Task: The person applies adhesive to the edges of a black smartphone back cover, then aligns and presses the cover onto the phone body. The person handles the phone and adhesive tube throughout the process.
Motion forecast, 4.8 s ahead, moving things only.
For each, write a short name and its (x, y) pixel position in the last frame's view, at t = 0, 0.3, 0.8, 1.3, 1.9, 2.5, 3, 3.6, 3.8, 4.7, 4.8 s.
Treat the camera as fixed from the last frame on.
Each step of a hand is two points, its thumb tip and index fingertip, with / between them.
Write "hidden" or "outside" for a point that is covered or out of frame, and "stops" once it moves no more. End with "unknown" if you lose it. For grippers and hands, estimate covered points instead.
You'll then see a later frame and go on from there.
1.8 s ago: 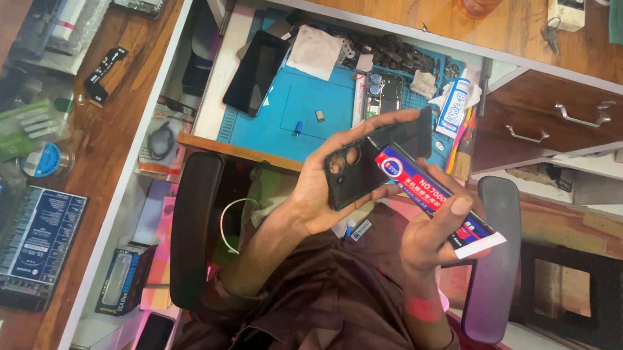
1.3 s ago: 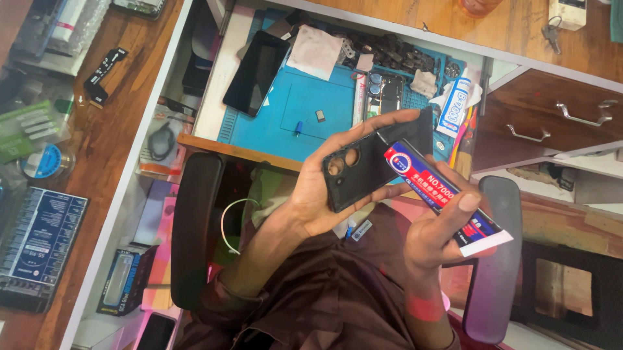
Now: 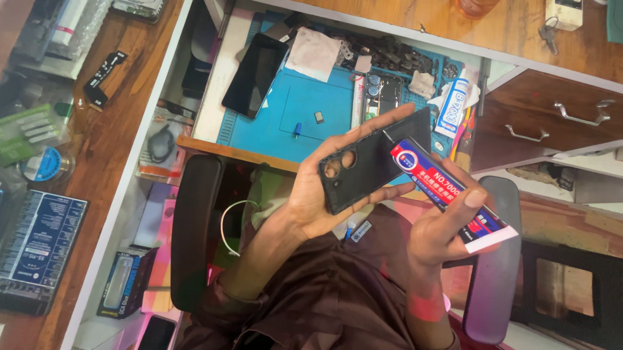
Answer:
red and blue adhesive tube: (449, 193) (452, 192) (455, 193) (459, 194) (460, 192) (467, 192) (473, 189) (480, 186) (478, 187) (475, 189) (481, 185)
right hand: (477, 187)/(455, 172) (482, 187)/(458, 172) (486, 189)/(459, 173) (491, 192)/(462, 175) (495, 190)/(462, 173) (500, 190)/(472, 167) (505, 186)/(476, 168) (513, 184)/(483, 165) (512, 184)/(484, 165) (511, 186)/(483, 167) (515, 182)/(487, 164)

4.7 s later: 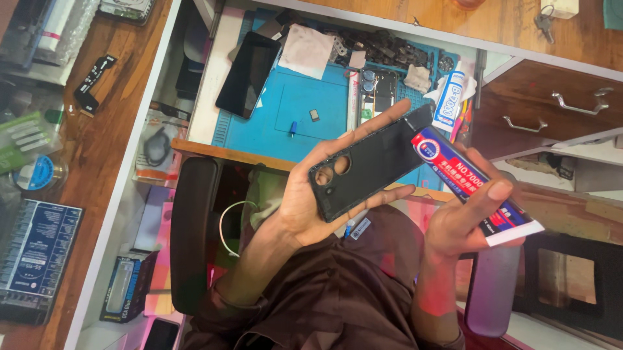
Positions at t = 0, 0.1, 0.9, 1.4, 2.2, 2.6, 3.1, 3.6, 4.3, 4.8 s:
black phone back cover: (370, 162) (370, 162) (370, 163) (371, 165) (371, 170) (368, 179) (364, 188) stops
red and blue adhesive tube: (471, 185) (477, 180) (479, 182) (487, 177) (504, 179) (503, 175) (461, 188) (433, 195) (430, 195) (440, 198)
left hand: (339, 129)/(400, 108) (338, 131)/(398, 109) (336, 131)/(400, 109) (337, 131)/(400, 110) (339, 151)/(393, 106) (344, 141)/(371, 105) (320, 139)/(354, 103) (332, 142)/(377, 107) (335, 146)/(379, 109) (337, 148)/(379, 109)
right hand: (506, 180)/(478, 162) (510, 177)/(482, 158) (514, 179)/(484, 162) (520, 174)/(494, 157) (550, 180)/(521, 159) (558, 186)/(521, 154) (499, 197)/(464, 167) (460, 201)/(436, 170) (457, 201)/(432, 171) (470, 202)/(440, 172)

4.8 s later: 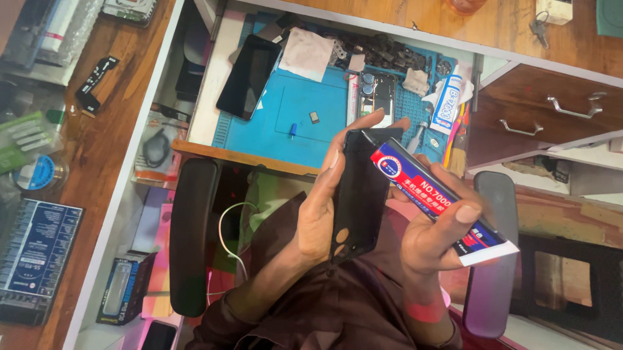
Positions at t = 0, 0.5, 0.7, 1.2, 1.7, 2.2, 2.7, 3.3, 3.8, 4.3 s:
red and blue adhesive tube: (438, 200) (434, 201) (443, 200) (441, 202) (439, 199) (445, 201) (447, 200) (449, 200) (447, 200) (455, 196)
right hand: (467, 204)/(438, 175) (465, 206)/(435, 177) (475, 203)/(444, 179) (475, 205)/(442, 180) (470, 202)/(439, 180) (479, 203)/(444, 177) (480, 201)/(448, 176) (483, 197)/(451, 177) (481, 198)/(452, 179) (493, 191)/(463, 170)

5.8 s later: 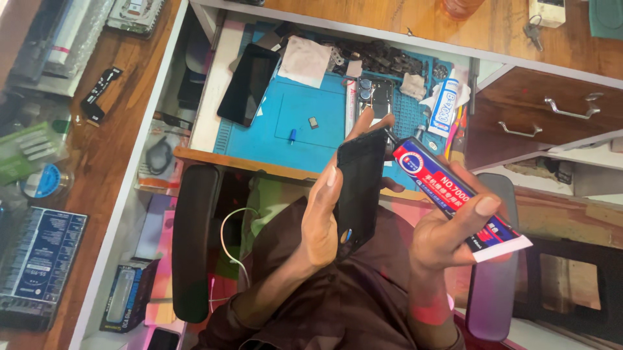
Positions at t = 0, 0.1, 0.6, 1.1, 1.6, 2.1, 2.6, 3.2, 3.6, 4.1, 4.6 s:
black phone back cover: (359, 192) (359, 192) (359, 191) (353, 172) (384, 181) (355, 214) (364, 173) (365, 175) (364, 171) (363, 172) (373, 182)
red and blue adhesive tube: (457, 198) (456, 198) (456, 197) (432, 156) (502, 147) (504, 153) (404, 224) (404, 225) (401, 226) (404, 225) (444, 232)
left hand: (329, 169)/(368, 112) (327, 170)/(366, 113) (328, 170)/(366, 111) (324, 187)/(310, 109) (265, 152)/(347, 111) (343, 157)/(397, 161) (358, 140)/(405, 121) (359, 144)/(411, 120) (365, 134)/(410, 114) (364, 137)/(409, 115) (375, 144)/(419, 122)
right hand: (493, 196)/(464, 175) (490, 195)/(463, 175) (491, 195)/(467, 175) (457, 173)/(429, 145) (535, 161)/(487, 136) (559, 158)/(509, 134) (421, 230)/(403, 196) (423, 225)/(403, 200) (420, 227)/(402, 200) (427, 223)/(404, 199) (478, 227)/(447, 208)

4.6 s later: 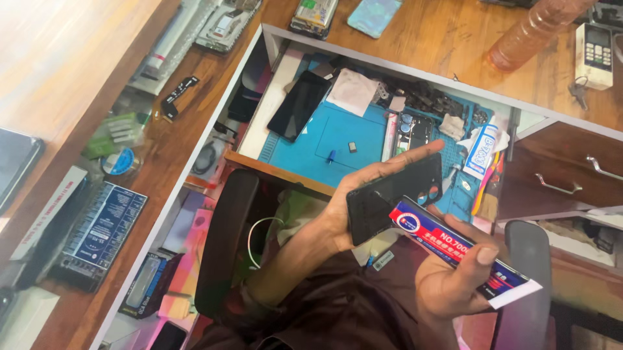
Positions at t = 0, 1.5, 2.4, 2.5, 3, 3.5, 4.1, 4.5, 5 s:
black phone back cover: (393, 196) (391, 180) (388, 178) (388, 177) (388, 178) (351, 170) (346, 171) (349, 169) (353, 167)
red and blue adhesive tube: (458, 249) (423, 245) (430, 238) (426, 239) (470, 235) (443, 199) (427, 200) (416, 203) (425, 199)
left hand: (399, 160)/(439, 146) (390, 143)/(441, 125) (394, 135)/(442, 125) (395, 136)/(442, 126) (394, 138)/(441, 119) (337, 131)/(376, 117) (334, 134)/(373, 118) (335, 129)/(377, 114) (341, 128)/(383, 112)
right hand: (490, 246)/(460, 227) (438, 243)/(424, 208) (451, 233)/(430, 207) (447, 236)/(426, 208) (501, 240)/(470, 210) (477, 197)/(451, 182) (458, 195)/(427, 184) (441, 193)/(409, 181) (451, 190)/(419, 179)

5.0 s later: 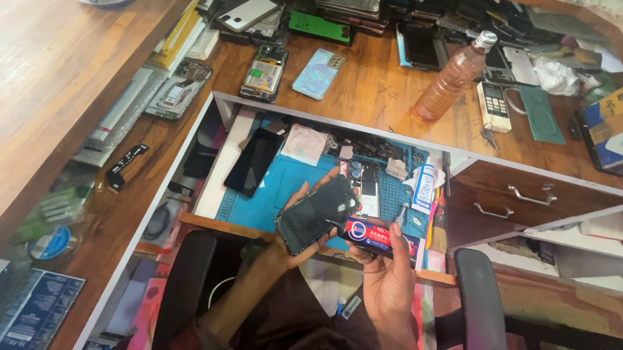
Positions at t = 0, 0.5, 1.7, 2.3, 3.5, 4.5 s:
red and blue adhesive tube: (381, 238) (383, 246) (343, 241) (341, 242) (346, 240) (348, 241)
left hand: (303, 181)/(337, 167) (317, 186)/(352, 177) (313, 187)/(346, 178) (312, 184)/(346, 176) (317, 192)/(346, 183) (310, 182)/(347, 176)
right hand: (400, 228)/(373, 222) (395, 237)/(378, 224) (342, 233)/(336, 219) (342, 235)/(336, 221) (349, 234)/(343, 220) (351, 231)/(344, 219)

